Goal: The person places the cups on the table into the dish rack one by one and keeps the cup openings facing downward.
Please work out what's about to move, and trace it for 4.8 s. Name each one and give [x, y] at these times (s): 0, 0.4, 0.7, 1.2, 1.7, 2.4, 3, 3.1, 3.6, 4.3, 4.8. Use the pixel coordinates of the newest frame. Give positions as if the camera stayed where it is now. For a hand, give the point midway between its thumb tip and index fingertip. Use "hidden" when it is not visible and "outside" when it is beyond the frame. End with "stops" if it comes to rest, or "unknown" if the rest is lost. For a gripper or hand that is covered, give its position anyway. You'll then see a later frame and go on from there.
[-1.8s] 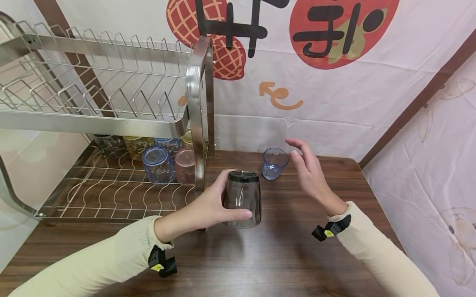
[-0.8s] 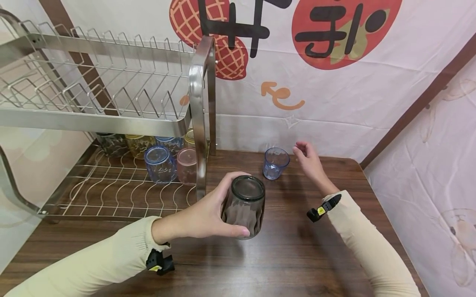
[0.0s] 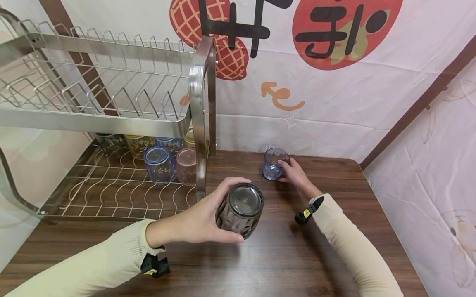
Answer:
dark gray glass cup: [240, 211] [233, 212] [226, 212] [210, 213] [194, 207] [169, 196] [143, 179] [140, 175] [124, 160] [113, 151] [113, 152]
left hand: [238, 209] [231, 209] [223, 209] [206, 208] [188, 202] [160, 190] [137, 174] [133, 170] [115, 155] [103, 138] [107, 145]

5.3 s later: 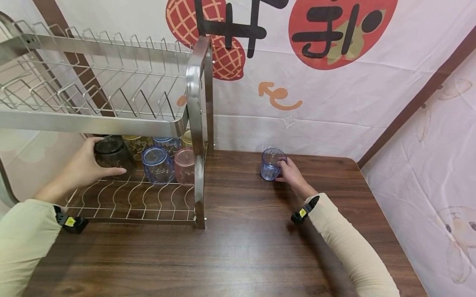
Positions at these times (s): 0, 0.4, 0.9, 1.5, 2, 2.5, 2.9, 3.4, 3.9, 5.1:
dark gray glass cup: [115, 157] [123, 161] stops
left hand: [106, 155] [112, 158] [117, 157] [118, 158] [117, 154] [111, 146] [106, 139] [103, 140] [111, 147] [159, 184]

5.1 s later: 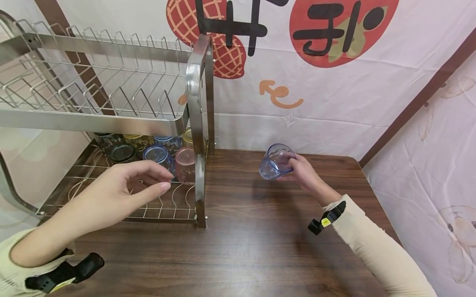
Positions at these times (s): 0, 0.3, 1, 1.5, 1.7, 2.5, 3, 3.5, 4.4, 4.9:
clear blue cup: [277, 162] [278, 161] [279, 162] [278, 164] [275, 168] [260, 183] [252, 186] [247, 185] [237, 187] [234, 190]
left hand: [160, 183] [174, 189] [213, 204] [227, 190] [228, 185] [237, 174] [239, 170] [241, 175] [232, 181] [227, 181]
right hand: [274, 160] [274, 160] [275, 160] [274, 159] [272, 160] [259, 168] [254, 175] [244, 180] [247, 187] [252, 179]

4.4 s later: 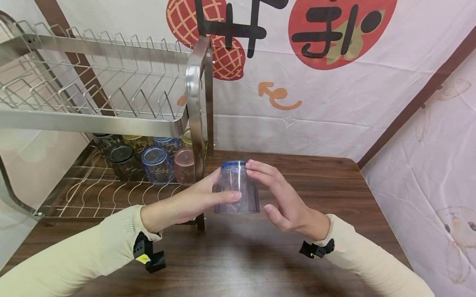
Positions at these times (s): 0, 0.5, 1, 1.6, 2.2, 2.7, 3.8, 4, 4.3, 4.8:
clear blue cup: [237, 187] [233, 191] [220, 191] [187, 200] [156, 193] [135, 186] [96, 168] [83, 161] [77, 157] [84, 158]
left hand: [232, 182] [227, 182] [216, 183] [182, 191] [147, 185] [125, 180] [87, 163] [77, 156] [71, 149] [74, 152]
right hand: [246, 188] [251, 179] [252, 160] [233, 170] [208, 183] [190, 198] [193, 203] stops

